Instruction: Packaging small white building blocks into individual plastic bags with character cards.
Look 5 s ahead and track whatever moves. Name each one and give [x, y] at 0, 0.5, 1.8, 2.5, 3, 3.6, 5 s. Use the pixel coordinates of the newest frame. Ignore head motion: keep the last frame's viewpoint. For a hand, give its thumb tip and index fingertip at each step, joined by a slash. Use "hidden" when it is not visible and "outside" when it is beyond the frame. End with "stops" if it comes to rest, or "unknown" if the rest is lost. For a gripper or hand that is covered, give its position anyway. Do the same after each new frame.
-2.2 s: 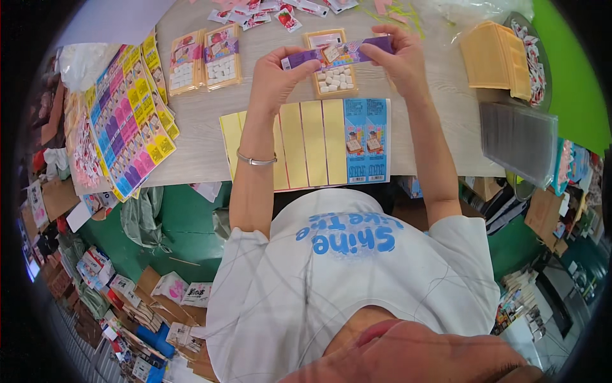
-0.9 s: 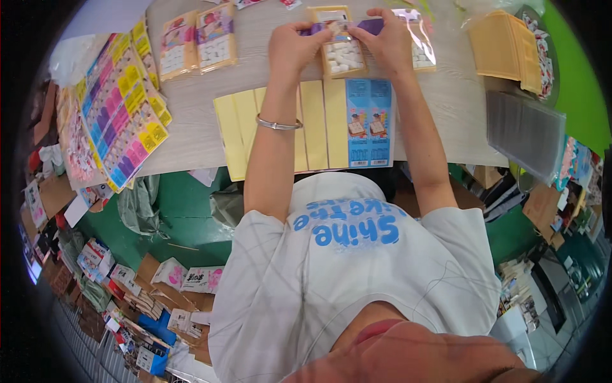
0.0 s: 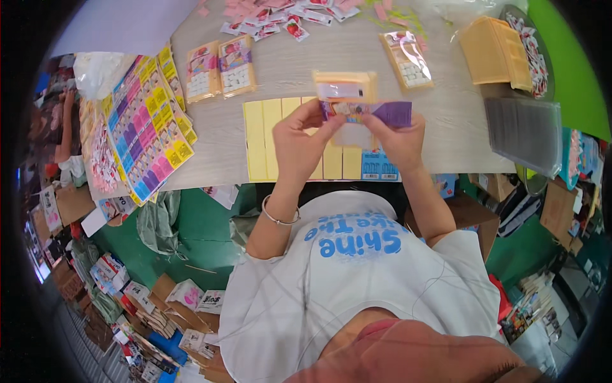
purple label strip: [359, 113] [355, 170] [217, 42] [207, 29] stops
lidded yellow tray of white blocks: [348, 105] [346, 156] [218, 51] [210, 38] stops
lidded yellow tray of white blocks: [405, 60] [405, 60] [405, 60] [386, 67] [346, 68] stops
blue label strip: [371, 156] [371, 156] [371, 156] [371, 156] [371, 156] [362, 151] [345, 58]
left hand: [336, 116]/[326, 101] [333, 149]/[344, 134] [218, 51]/[193, 39] [328, 124]/[312, 88] [336, 137]/[317, 110] [347, 113]/[340, 107] [330, 62]/[319, 73]
right hand: [364, 116]/[365, 109] [343, 151]/[344, 142] [223, 57]/[238, 45] [379, 91]/[390, 63] [368, 123]/[365, 105] [368, 121]/[362, 115] [363, 58]/[369, 57]

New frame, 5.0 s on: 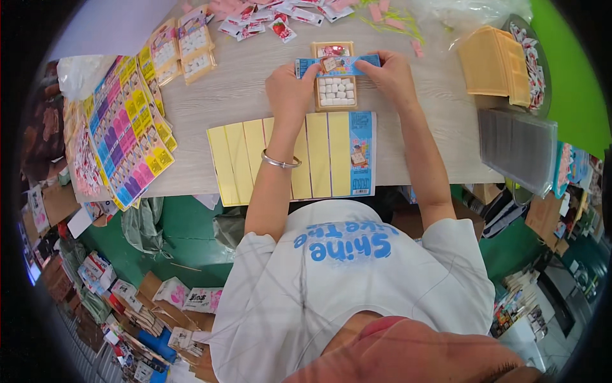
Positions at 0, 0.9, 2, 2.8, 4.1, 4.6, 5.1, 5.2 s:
lidded yellow tray of white blocks: [336, 77] [336, 101] [323, 130] [162, 27] stops
blue label strip: [337, 66] [335, 97] [328, 146] [163, 26] stops
yellow compartment tray: hidden hidden hidden hidden [264, 68] [255, 74] [250, 76] [249, 79]
yellow compartment tray: hidden hidden hidden hidden hidden hidden [511, 53] [528, 50]
left hand: [319, 65]/[307, 76] [318, 93]/[324, 81] [317, 149]/[316, 132] [107, 151]/[113, 126] [250, 79]/[245, 66] [261, 89]/[255, 61] [276, 90]/[261, 63] [279, 89]/[262, 62]
right hand: [355, 62]/[361, 60] [355, 87]/[343, 78] [345, 136]/[343, 117] [393, 110]/[396, 95] [268, 88]/[274, 79] [513, 74]/[517, 78] [512, 60]/[515, 64] [521, 60]/[525, 66]

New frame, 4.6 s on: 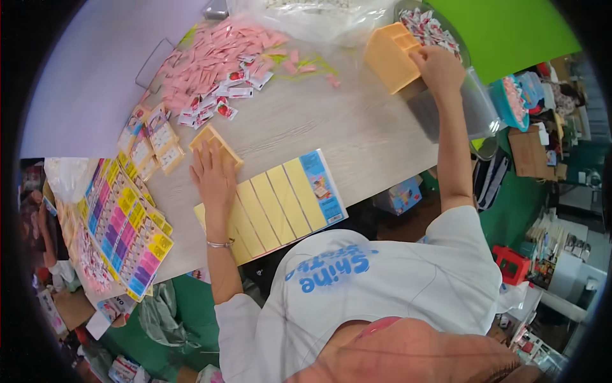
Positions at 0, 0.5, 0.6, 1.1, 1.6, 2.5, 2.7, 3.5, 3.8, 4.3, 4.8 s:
yellow compartment tray: [216, 151] [215, 152] [216, 153] [207, 162] stops
yellow compartment tray: hidden [405, 37] [412, 25] [242, 141] [235, 144] stops
yellow compartment tray: hidden hidden hidden hidden [406, 39] [273, 121] [268, 127] stops
yellow compartment tray: hidden hidden hidden hidden hidden hidden hidden [404, 39] [295, 114] stops
yellow compartment tray: hidden hidden hidden hidden hidden hidden hidden hidden hidden [401, 43] [414, 29]
left hand: [226, 163]/[214, 142] [238, 161]/[219, 142] [240, 159]/[219, 141] [236, 157]/[222, 139] [240, 154]/[233, 131] [234, 156]/[228, 132] [248, 150]/[233, 124] [281, 140]/[270, 121] [280, 145]/[269, 127] [309, 127]/[300, 107] [318, 133]/[303, 108]
right hand: [415, 54]/[422, 54] [411, 43]/[417, 44] [414, 37]/[422, 39] [245, 146]/[249, 144] [407, 46]/[415, 44] [271, 130]/[279, 128] [283, 117]/[288, 108] [413, 42]/[422, 45] [301, 118]/[309, 120] [404, 54]/[412, 53] [409, 59]/[417, 60]

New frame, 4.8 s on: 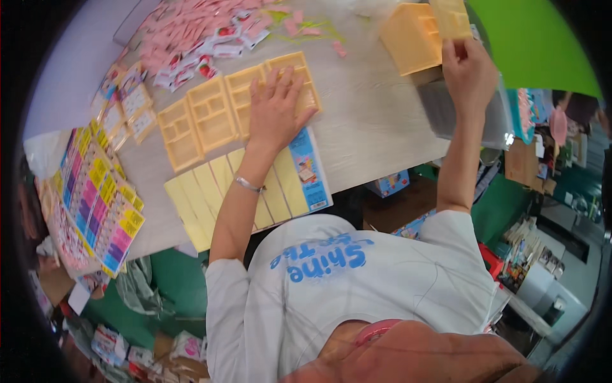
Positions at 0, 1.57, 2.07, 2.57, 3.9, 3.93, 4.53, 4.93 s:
yellow compartment tray: [450, 16] [336, 77] stops
handful of small white blocks: hidden hidden [331, 83] [339, 95] [337, 89] [337, 90] [337, 91] [332, 91]
left hand: [312, 107]/[300, 77] [340, 108]/[333, 73] [337, 108]/[325, 62] [337, 109]/[334, 73] [348, 129]/[335, 92] [346, 127]/[331, 90] [336, 124]/[332, 87] [339, 132]/[334, 94]
right hand: [435, 45]/[442, 49] outside [327, 89]/[330, 75] [369, 52]/[356, 55] [352, 54]/[339, 55] [349, 53]/[336, 55] [345, 80]/[347, 72] [343, 86]/[343, 78]

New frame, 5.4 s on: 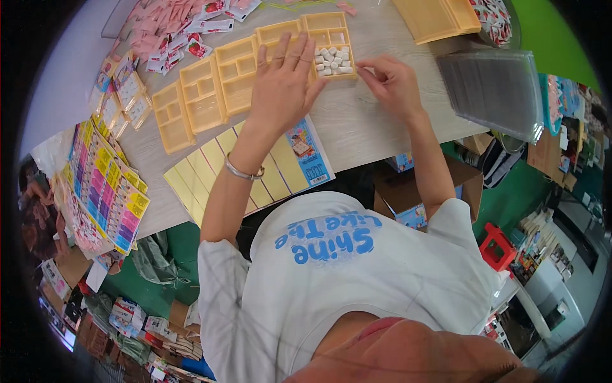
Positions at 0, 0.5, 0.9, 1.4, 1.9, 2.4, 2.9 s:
handful of small white blocks: hidden hidden hidden hidden hidden outside [292, 55]
left hand: [325, 82]/[312, 41] [341, 103]/[338, 57] [365, 94]/[356, 48] [241, 92]/[242, 78] [265, 94]/[262, 69] [293, 82]/[278, 47] [294, 83]/[273, 50]
right hand: [361, 70]/[358, 62] [344, 65]/[347, 61] [421, 36]/[416, 39] unknown

